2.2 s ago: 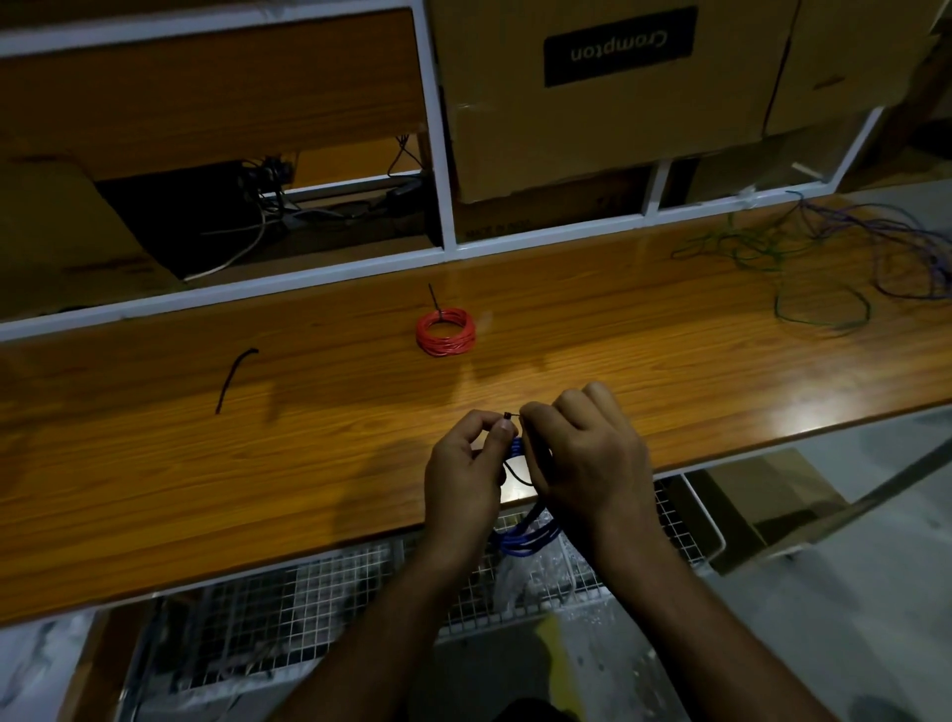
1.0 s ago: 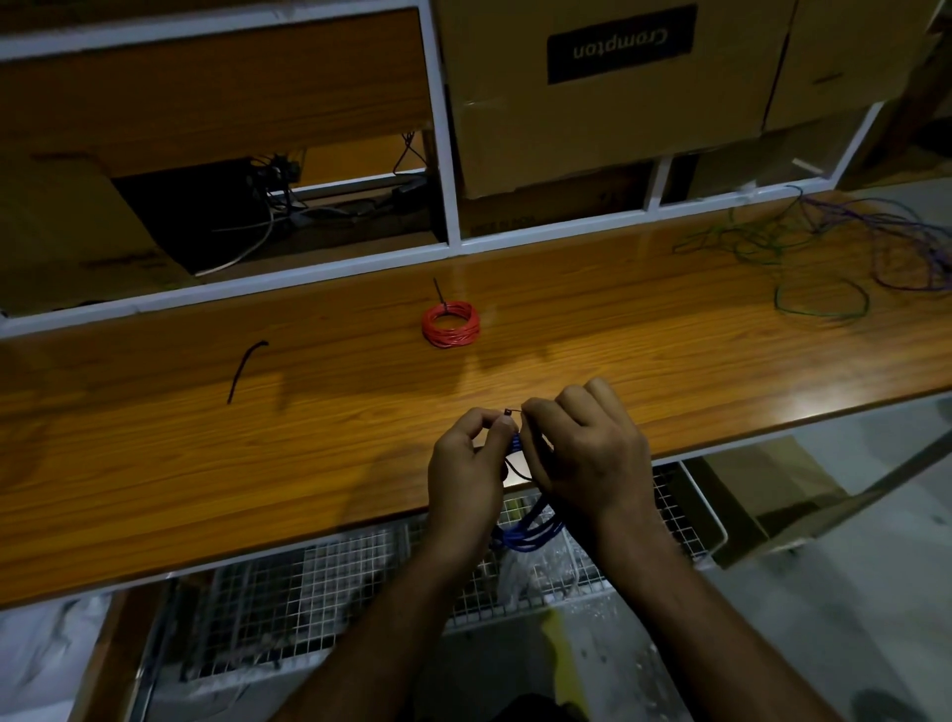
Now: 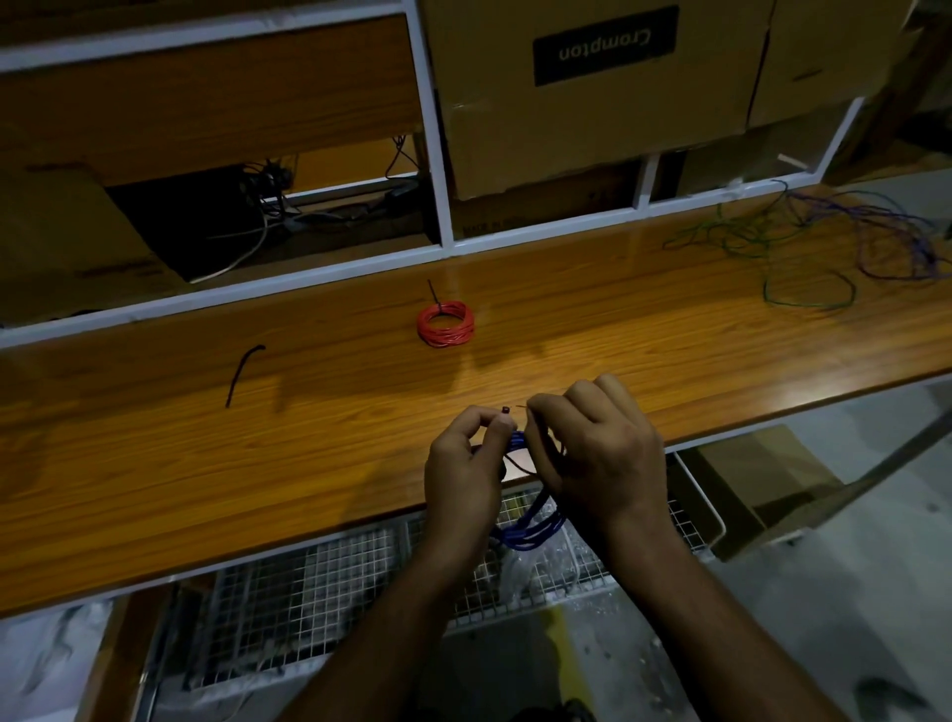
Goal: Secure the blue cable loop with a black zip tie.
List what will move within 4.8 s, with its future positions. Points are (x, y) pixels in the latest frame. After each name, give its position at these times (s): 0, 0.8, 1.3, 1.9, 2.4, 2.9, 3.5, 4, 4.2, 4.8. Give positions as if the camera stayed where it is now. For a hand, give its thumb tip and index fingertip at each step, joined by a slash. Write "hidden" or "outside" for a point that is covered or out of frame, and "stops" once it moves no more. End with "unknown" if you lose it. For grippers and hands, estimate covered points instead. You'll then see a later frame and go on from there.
coiled blue cable: (528, 518) (523, 510) (522, 508) (524, 491) (539, 476) (525, 483) (479, 428) (462, 391) (462, 390) (450, 393)
black zip tie: (515, 447) (510, 439) (513, 434) (513, 427) (541, 390) (496, 371) (469, 356) (456, 338) stops
left hand: (507, 412)/(518, 426) (503, 405)/(514, 420) (508, 399)/(524, 417) (506, 400)/(521, 410) (523, 414)/(540, 417) (487, 411)/(512, 427) (446, 366)/(463, 381) (436, 380)/(437, 363) (439, 380)/(432, 365) (511, 340)/(513, 307)
right hand: (536, 408)/(545, 415) (525, 396)/(537, 406) (519, 402)/(527, 406) (508, 408)/(516, 406) (545, 344)/(547, 359) (486, 298)/(482, 301) (480, 385)/(481, 406) (463, 377)/(476, 375) (472, 367)/(486, 368) (543, 347)/(558, 330)

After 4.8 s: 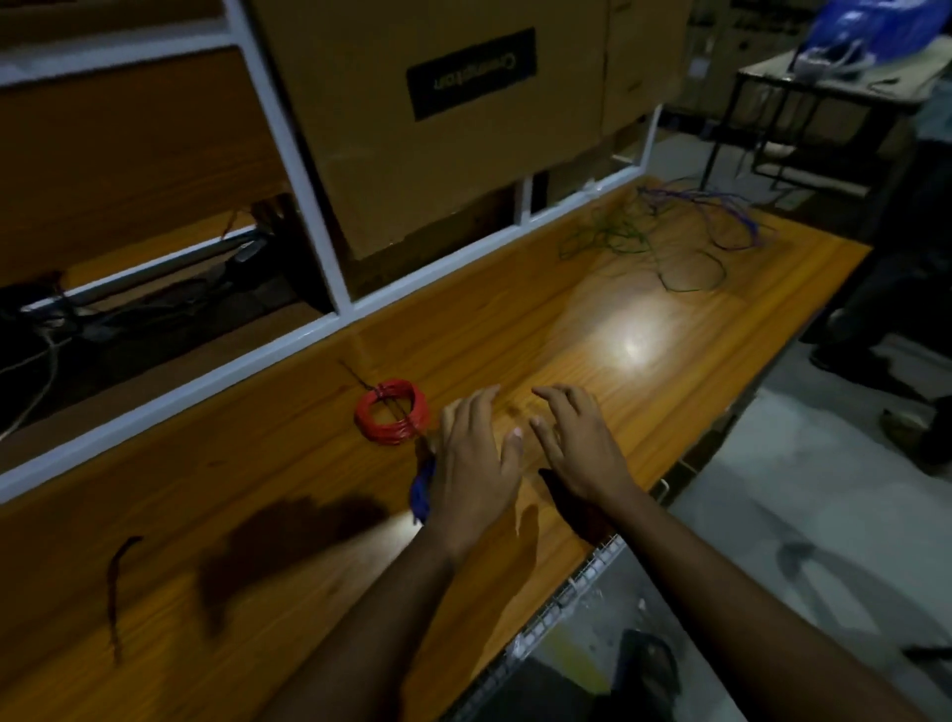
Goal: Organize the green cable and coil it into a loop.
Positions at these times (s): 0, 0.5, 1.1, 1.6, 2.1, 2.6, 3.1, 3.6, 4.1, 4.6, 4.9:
green cable: (640, 243) (640, 243) (634, 256) (604, 288) (614, 298) (590, 336) (600, 340) (620, 360) (614, 349) (610, 345) (716, 296)
left hand: (515, 425)/(498, 385) (649, 353)/(633, 327) (657, 320)/(648, 304) (616, 347)/(609, 329) (614, 316)/(607, 296) (558, 370)/(548, 370) (613, 418)/(614, 404) (614, 429)/(622, 443) (552, 334)/(585, 377) (561, 321)/(603, 366) (595, 313)/(645, 353)
right hand: (535, 414)/(537, 387) (673, 337)/(670, 308) (673, 347)/(662, 347) (659, 317)/(652, 314) (670, 348)/(658, 347) (682, 321)/(671, 318) (583, 383)/(577, 377) (667, 384)/(667, 408) (675, 416)/(660, 408) (686, 421)/(637, 424) (716, 368)/(707, 358)

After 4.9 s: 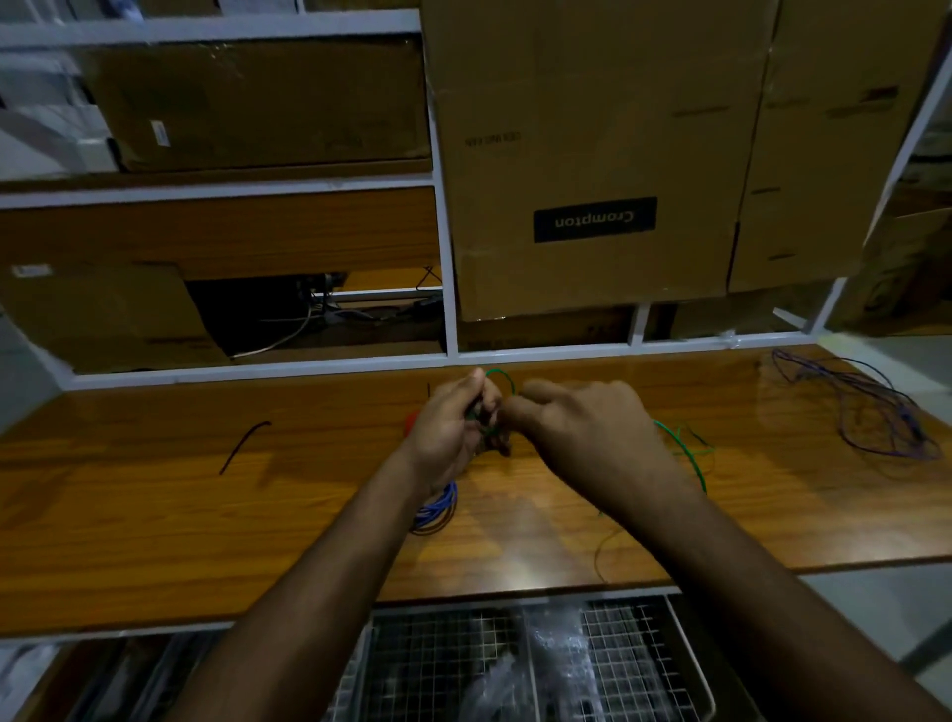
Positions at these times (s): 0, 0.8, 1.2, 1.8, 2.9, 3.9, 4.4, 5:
green cable: (669, 435) (574, 476) (557, 408) (489, 381) (501, 414) (478, 376) (495, 376) (484, 378)
left hand: (479, 371)/(493, 407) (497, 374)/(484, 403) (449, 354)/(432, 380) (428, 351)/(420, 378) (476, 357)/(488, 387) (429, 337)/(413, 367) (449, 341)/(441, 373) (465, 349)/(465, 385)
right hand: (523, 434)/(507, 418) (525, 362)/(531, 381) (573, 428)/(552, 420) (595, 439)/(593, 444) (506, 392)/(511, 380) (584, 450)/(569, 445) (537, 445)/(554, 475) (491, 438)/(471, 429)

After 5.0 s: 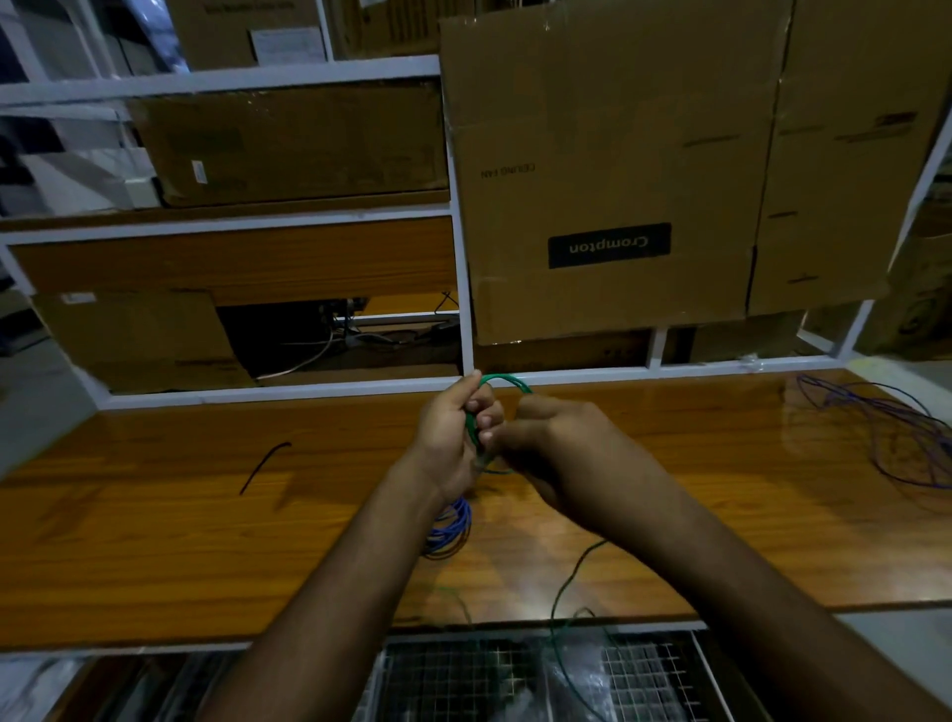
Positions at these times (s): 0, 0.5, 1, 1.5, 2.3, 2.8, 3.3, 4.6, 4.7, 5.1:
green cable: (495, 402) (523, 460) (507, 412) (513, 418) (504, 418) (505, 438) (506, 447) (501, 407) (503, 407) (497, 415)
left hand: (478, 373)/(477, 409) (509, 383)/(493, 420) (467, 358)/(451, 394) (482, 371)/(459, 403) (470, 369)/(450, 403) (479, 374)/(461, 419) (490, 393)/(466, 423) (468, 365)/(456, 394) (468, 363)/(457, 393) (472, 363)/(471, 396)
right hand: (502, 462)/(482, 453) (518, 391)/(571, 401) (568, 464)/(573, 457) (552, 403)/(552, 386) (610, 370)/(617, 391) (534, 413)/(522, 384) (522, 380)/(520, 377) (516, 500)/(514, 516) (528, 475)/(494, 485) (485, 401)/(508, 387)

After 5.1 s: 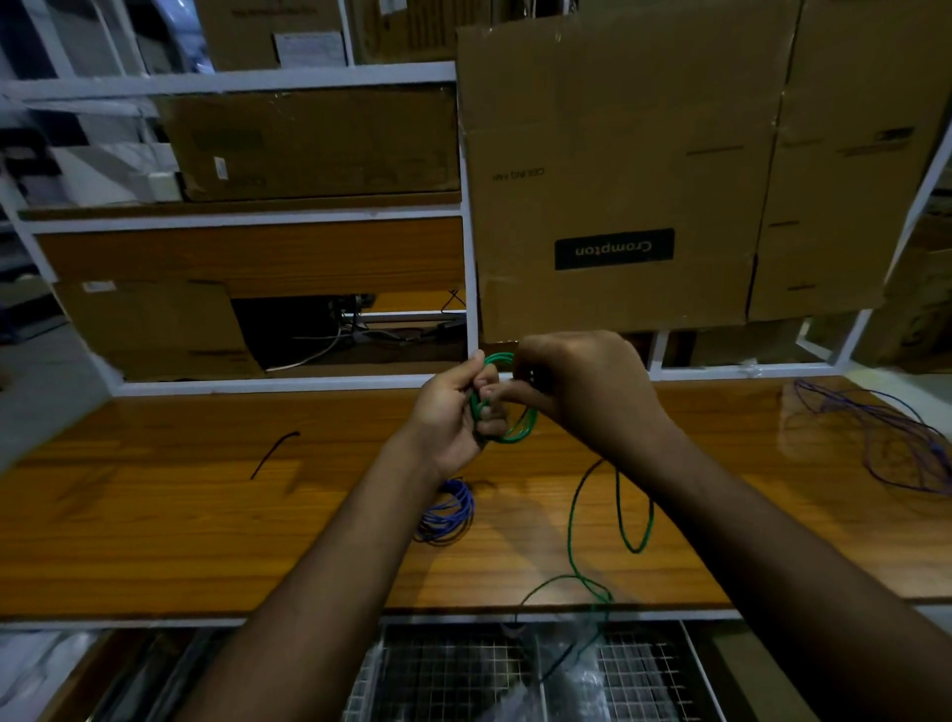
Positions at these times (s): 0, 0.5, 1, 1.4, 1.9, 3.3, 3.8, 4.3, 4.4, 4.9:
green cable: (504, 402) (509, 411) (469, 383) (463, 392) (473, 397) (486, 412) (457, 380) (480, 394) (484, 396) (490, 404)
left hand: (482, 355)/(480, 384) (487, 363)/(468, 392) (430, 342)/(417, 370) (423, 353)/(419, 382) (439, 353)/(433, 384) (455, 371)/(445, 397) (418, 346)/(406, 370) (441, 357)/(433, 380) (447, 359)/(437, 383) (453, 363)/(441, 388)
right hand: (494, 387)/(516, 375) (540, 348)/(568, 390) (562, 468)/(549, 429) (552, 446)/(553, 428) (602, 410)/(578, 413) (567, 401)/(568, 341) (556, 451)/(554, 465) (608, 401)/(584, 423) (582, 419)/(562, 427) (583, 387)/(580, 403)

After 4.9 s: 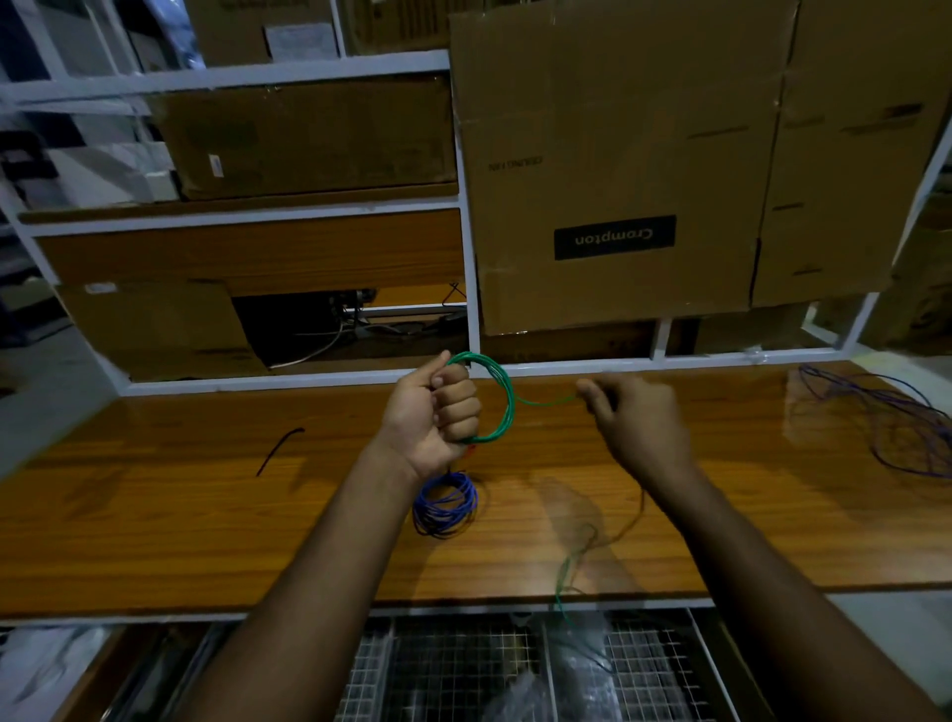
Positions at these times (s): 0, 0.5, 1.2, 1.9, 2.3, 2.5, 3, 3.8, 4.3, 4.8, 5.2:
green cable: (489, 397) (495, 378) (491, 415) (516, 411) (504, 404) (480, 381) (494, 380) (514, 415) (518, 422) (505, 400) (492, 404)
left hand: (451, 358)/(439, 383) (453, 359)/(450, 386) (473, 365)/(475, 393) (490, 362)/(488, 395) (469, 356)/(464, 388) (441, 338)/(438, 369) (453, 338)/(455, 369) (488, 356)/(501, 388) (495, 361)/(478, 401) (459, 347)/(448, 382) (449, 350)/(445, 383)
right hand: (582, 379)/(580, 395) (492, 447)/(471, 425) (521, 371)/(525, 378) (510, 346)/(513, 364) (536, 364)/(524, 394) (572, 437)/(545, 430) (519, 478)/(515, 474) (494, 369)/(503, 366) (512, 368)/(525, 377) (535, 393)/(523, 403) (521, 415)/(510, 436)

